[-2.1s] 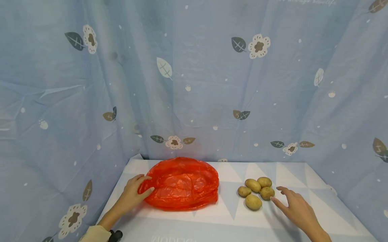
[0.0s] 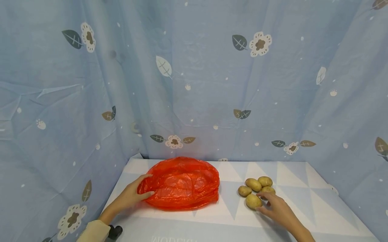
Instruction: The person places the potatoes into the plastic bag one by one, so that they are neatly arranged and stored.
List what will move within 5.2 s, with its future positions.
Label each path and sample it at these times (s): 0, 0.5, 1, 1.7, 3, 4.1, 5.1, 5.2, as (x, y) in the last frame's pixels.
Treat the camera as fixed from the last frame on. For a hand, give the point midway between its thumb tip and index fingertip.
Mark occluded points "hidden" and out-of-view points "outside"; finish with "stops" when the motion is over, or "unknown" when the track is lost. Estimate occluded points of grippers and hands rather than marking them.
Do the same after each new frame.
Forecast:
yellow potato: (253, 202) (254, 202) (254, 202) (253, 197) (241, 187) (224, 181) (203, 178) (201, 179)
right hand: (255, 203) (250, 202) (249, 203) (249, 197) (236, 187) (219, 183) (197, 180) (195, 180)

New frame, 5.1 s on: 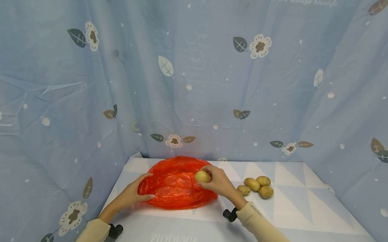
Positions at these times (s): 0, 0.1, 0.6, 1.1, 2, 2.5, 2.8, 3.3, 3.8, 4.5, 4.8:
yellow potato: (203, 177) (201, 177) (189, 175) (182, 176) (172, 176) stops
right hand: (197, 179) (195, 179) (183, 177) (176, 178) (167, 177) (165, 178) (165, 179) (165, 179) (170, 172) (192, 170) (199, 169)

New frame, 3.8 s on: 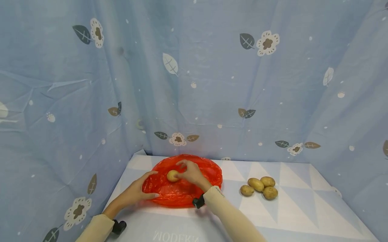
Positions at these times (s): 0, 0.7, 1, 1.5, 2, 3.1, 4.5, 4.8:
right hand: (173, 170) (195, 169) (202, 168) (216, 172) (230, 177) (264, 185) (268, 194) (267, 195)

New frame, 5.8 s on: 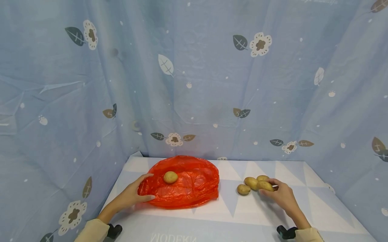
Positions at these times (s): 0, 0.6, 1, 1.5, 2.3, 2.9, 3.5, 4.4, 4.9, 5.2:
yellow-brown potato: (266, 186) (260, 183) (256, 181) (250, 180) (239, 178) (231, 179) (222, 179) (210, 180) (204, 180) (201, 180)
right hand: (262, 186) (255, 183) (251, 181) (245, 180) (234, 179) (227, 180) (217, 181) (204, 181) (198, 181) (195, 181)

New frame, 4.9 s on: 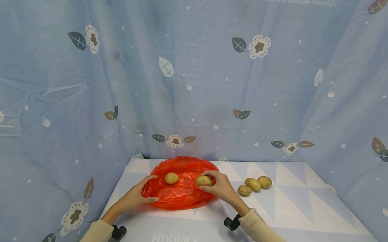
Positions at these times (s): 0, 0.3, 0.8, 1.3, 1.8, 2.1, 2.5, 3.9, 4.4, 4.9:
yellow-brown potato: (204, 181) (201, 181) (194, 183) (187, 184) (179, 185) (175, 186) (172, 188) stops
right hand: (199, 183) (196, 182) (188, 184) (180, 185) (174, 186) (170, 187) (167, 188) (164, 190) (168, 188) (177, 183)

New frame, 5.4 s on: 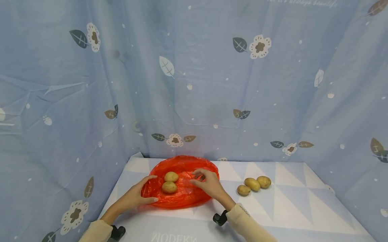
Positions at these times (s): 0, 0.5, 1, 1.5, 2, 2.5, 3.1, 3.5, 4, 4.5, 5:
right hand: (189, 179) (203, 177) (216, 178) (229, 180) (239, 182) (243, 186) (242, 190) (241, 191) (239, 192) (237, 189) (235, 186)

